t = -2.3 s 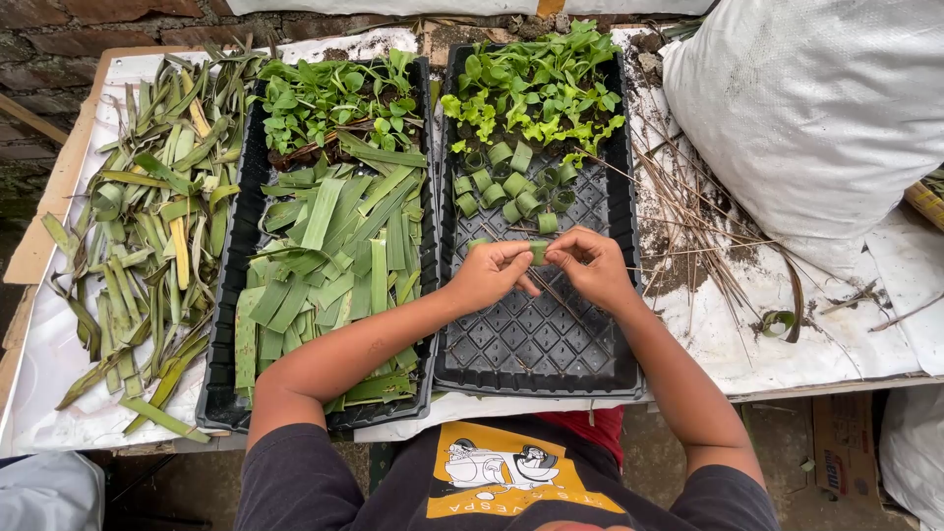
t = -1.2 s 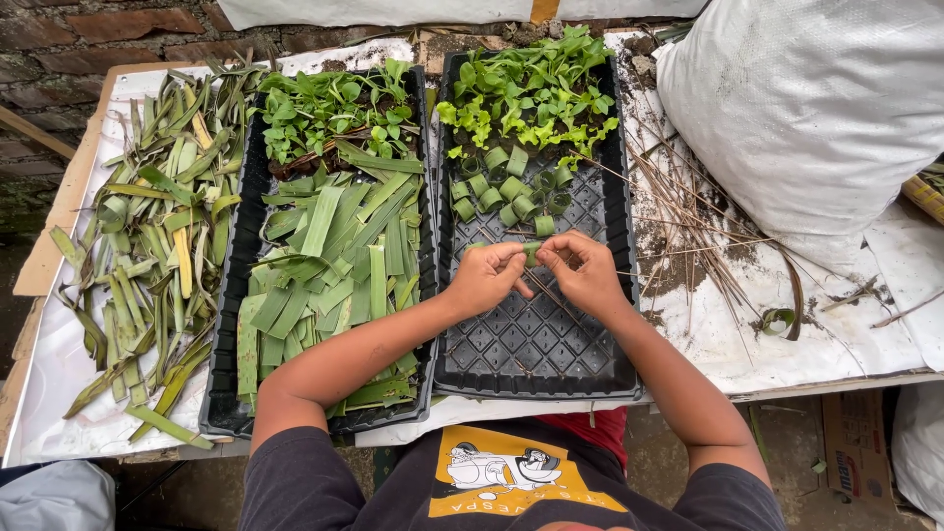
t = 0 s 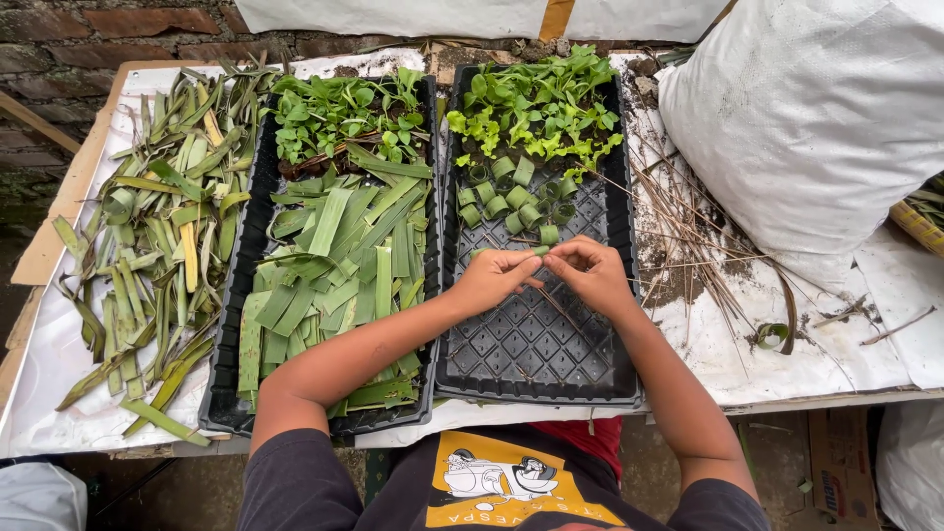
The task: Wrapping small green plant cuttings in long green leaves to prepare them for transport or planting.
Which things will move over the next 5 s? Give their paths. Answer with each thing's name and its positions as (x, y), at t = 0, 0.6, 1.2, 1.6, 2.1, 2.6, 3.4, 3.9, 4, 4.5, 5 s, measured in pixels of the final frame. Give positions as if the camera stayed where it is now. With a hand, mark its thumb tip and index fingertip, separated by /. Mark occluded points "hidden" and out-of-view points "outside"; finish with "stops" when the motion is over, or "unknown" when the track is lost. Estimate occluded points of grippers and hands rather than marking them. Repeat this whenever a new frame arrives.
short light green leaf strip: hidden hidden hidden hidden hidden hidden (507, 262) (541, 262) (533, 280) (542, 267) (544, 274)
bunch of long green leaf strips: hidden (381, 222) (380, 193) (381, 168) (341, 246) (341, 246) hidden hidden hidden hidden hidden
left hand: (537, 261)/(546, 247) (356, 218)/(347, 233) (364, 223)/(362, 209) (385, 195)/(376, 188) (371, 162)/(368, 156) (352, 136)/(371, 137) (519, 225)/(550, 194) (517, 260)/(530, 254) (520, 286)/(532, 276) (541, 281)/(551, 274) (544, 288)/(550, 271)
right hand: (546, 258)/(549, 253) (559, 251)/(559, 251) (563, 248)/(561, 237) (561, 253)/(557, 243) (559, 255)/(554, 246) (557, 257)/(552, 247) (529, 276)/(534, 239) (568, 246)/(561, 247) (565, 247)/(561, 248) (550, 273)/(544, 251) (537, 277)/(530, 267)

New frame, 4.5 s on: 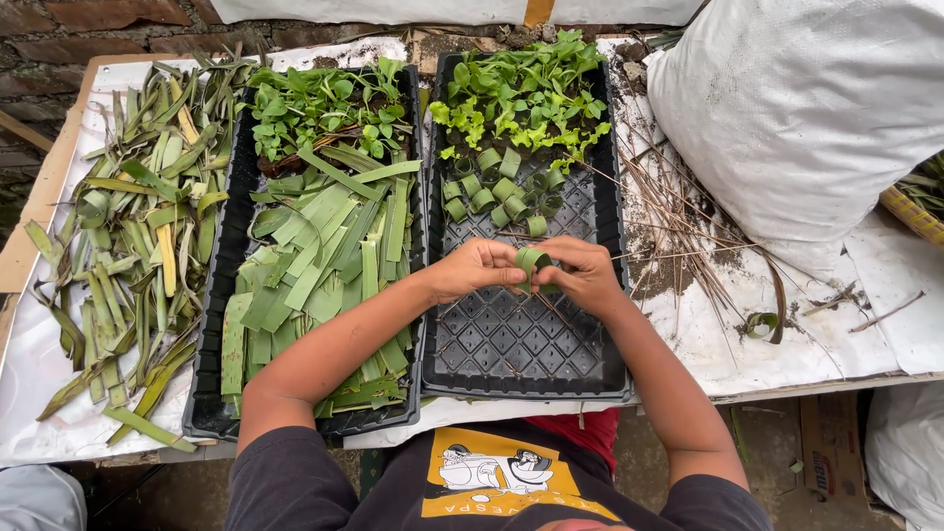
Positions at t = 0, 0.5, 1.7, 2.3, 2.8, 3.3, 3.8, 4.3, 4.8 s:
short light green leaf strip: (529, 261) (532, 268) (515, 227) (512, 208) stops
bunch of dark green leaf strips: hidden hidden hidden hidden hidden (331, 240) (328, 198) (324, 192) (298, 191)
left hand: (527, 276)/(537, 269) (530, 284)/(536, 266) (508, 243)/(512, 236) (348, 201)/(337, 239) (335, 223)/(326, 221) (354, 236)/(328, 198) (333, 185)/(325, 163) (328, 194)/(327, 163) (301, 187)/(285, 146)
right hand: (535, 269)/(530, 246) (524, 272)/(517, 262) (520, 274)/(519, 267) (523, 274)/(521, 272) (521, 277)/(519, 277) stops

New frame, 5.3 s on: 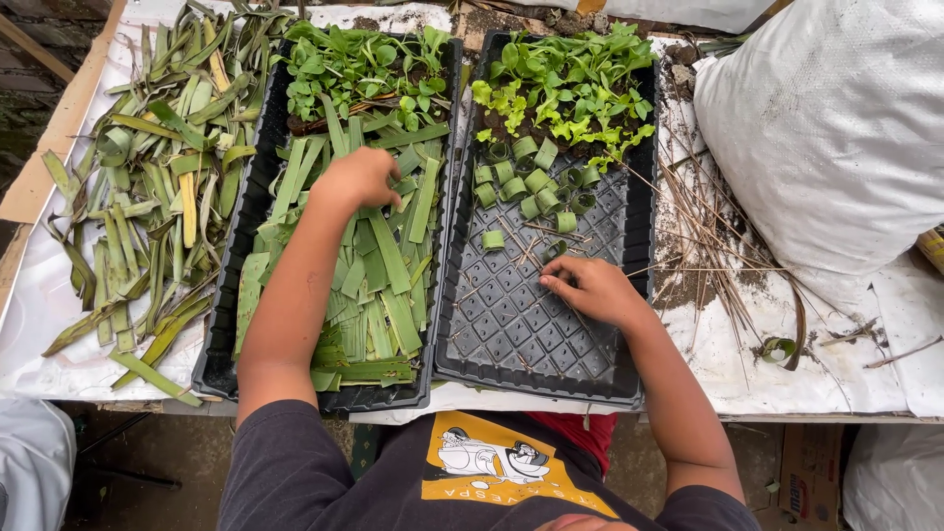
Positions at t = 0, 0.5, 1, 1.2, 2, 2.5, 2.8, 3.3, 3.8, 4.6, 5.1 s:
short green leaf strip: hidden hidden hidden hidden hidden hidden hidden hidden hidden (426, 209) (556, 243)
long dark green leaf strip: hidden hidden hidden hidden (405, 178) (395, 150) (368, 143) (364, 158) (364, 158) hidden hidden
left hand: (396, 203)/(396, 185) (393, 143)/(389, 136) (437, 210)/(400, 209) (426, 209)/(402, 213) (410, 168)/(391, 175) (398, 118)/(400, 116) (374, 132)/(391, 109) (424, 219)/(398, 218) (424, 225)/(404, 225) (423, 180)/(416, 188) (558, 238)/(562, 223)
right hand: (544, 276)/(543, 273) (544, 276)/(543, 274) (546, 275)/(544, 273) (546, 276)/(543, 273) (545, 277)/(544, 274) (545, 283)/(542, 278) (544, 282)/(543, 277) (545, 276)/(542, 273) (543, 275)/(541, 273) (547, 276)/(544, 274) (550, 279)/(554, 257)

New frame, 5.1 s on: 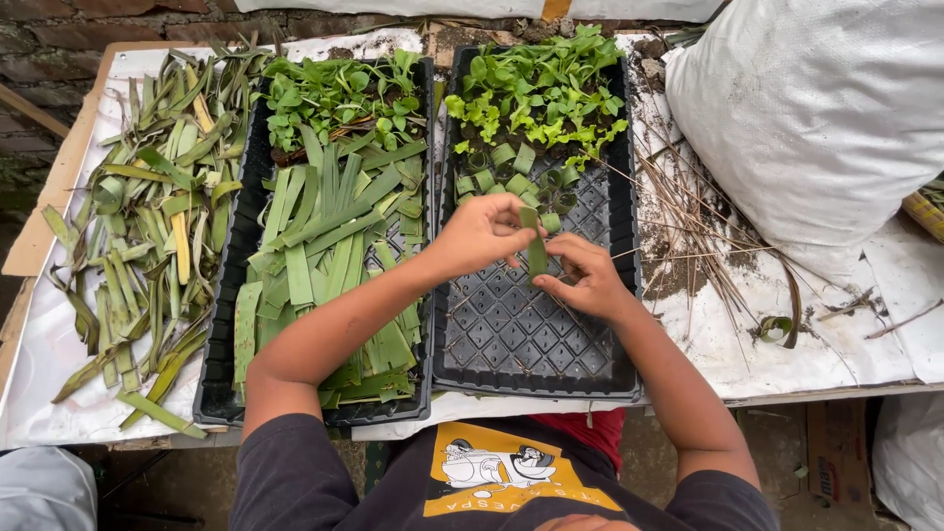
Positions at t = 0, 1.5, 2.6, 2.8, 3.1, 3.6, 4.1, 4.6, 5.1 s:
short green leaf strip: (534, 243) (566, 251) (583, 230) (569, 245) (557, 245) (552, 248) (551, 243) (545, 226) (554, 251)
left hand: (533, 238)/(536, 223) (558, 260)/(563, 269) (558, 243)/(568, 247) (563, 252)/(570, 254) (553, 236)/(562, 240) (547, 237)/(560, 232) (547, 232)/(560, 231) (545, 217)/(562, 213) (557, 233)/(577, 230)
right hand: (533, 280)/(535, 258) (585, 236)/(567, 223) (590, 237)/(601, 208) (565, 242)/(565, 234) (557, 248)/(552, 247) (560, 248)/(546, 252) (547, 257)/(537, 260) (556, 236)/(554, 234) (570, 231)/(571, 227)

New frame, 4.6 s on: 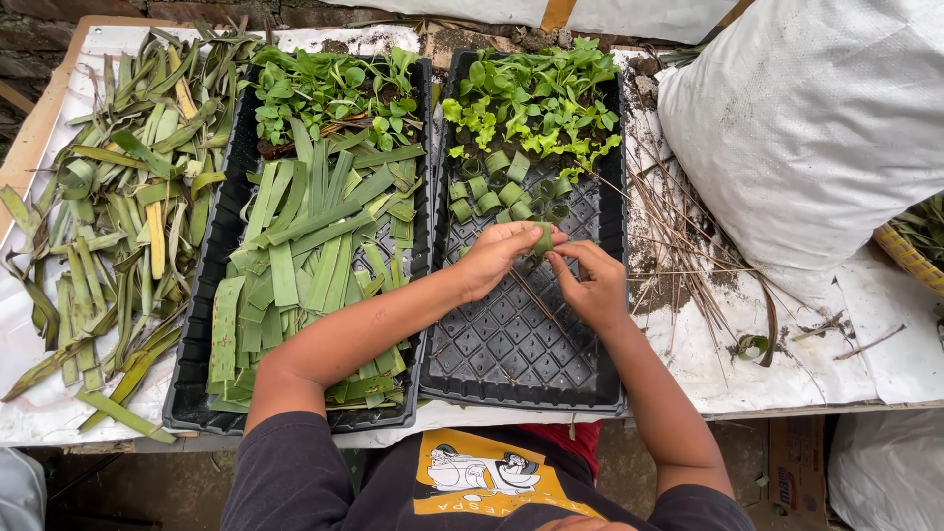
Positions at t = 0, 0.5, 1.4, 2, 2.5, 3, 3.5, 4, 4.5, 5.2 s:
short green leaf strip: (541, 239) (549, 264) (549, 241) (548, 243) (552, 261) (546, 240) (550, 243) (547, 241) (551, 253) (543, 272)
left hand: (542, 230)/(558, 227) (553, 247)/(573, 245) (548, 237)/(566, 232) (550, 236)/(561, 233) (559, 249)/(570, 245) (550, 243)/(564, 231) (550, 243)/(564, 233) (542, 242)/(564, 233) (546, 249)/(567, 246) (543, 264)/(562, 268)
right hand: (552, 250)/(550, 248) (566, 246)/(567, 242) (557, 249)/(562, 255) (555, 254)/(559, 255) (562, 249)/(558, 253) (554, 256)/(559, 252) (547, 264)/(555, 265) (553, 256)/(561, 256) (554, 253)/(565, 252) (560, 279)/(555, 287)

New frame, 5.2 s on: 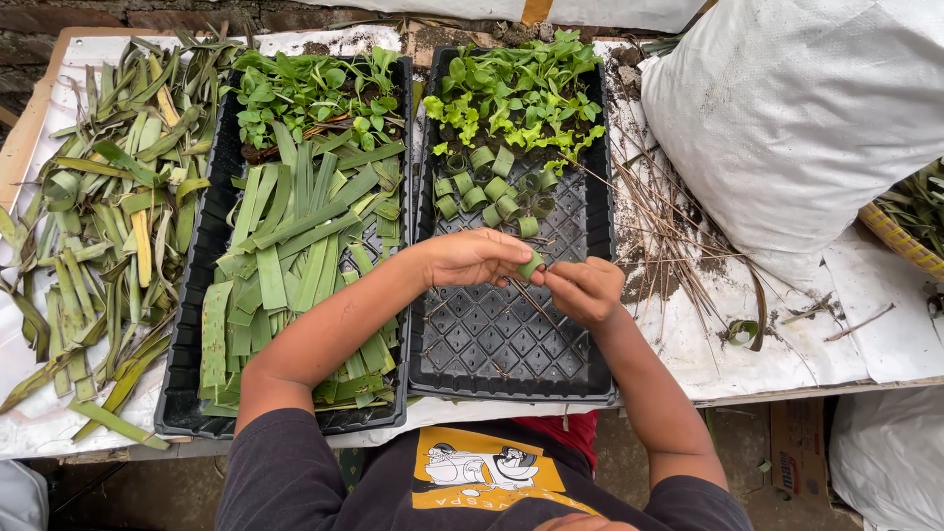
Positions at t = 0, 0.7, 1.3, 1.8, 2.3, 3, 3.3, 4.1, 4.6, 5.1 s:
short green leaf strip: (529, 264) (533, 270) (542, 260) (552, 244) (543, 244) (532, 228) (531, 228) (534, 232) (535, 239) (532, 230)
left hand: (529, 256)/(548, 259) (531, 252)/(546, 266) (524, 240)/(535, 226) (540, 252)/(542, 242) (540, 253)/(543, 249) (532, 233)/(531, 229) (532, 233)/(535, 229) (530, 246)/(533, 234) (533, 246)/(536, 239) (528, 236)/(530, 228)
right hand: (545, 270)/(541, 278) (553, 280)/(541, 283) (554, 259)/(547, 270) (547, 251)/(555, 255) (542, 251)/(550, 252) (560, 243)/(545, 234) (547, 243)/(545, 232) (546, 246)/(559, 238) (546, 252)/(555, 248) (547, 239)/(551, 237)

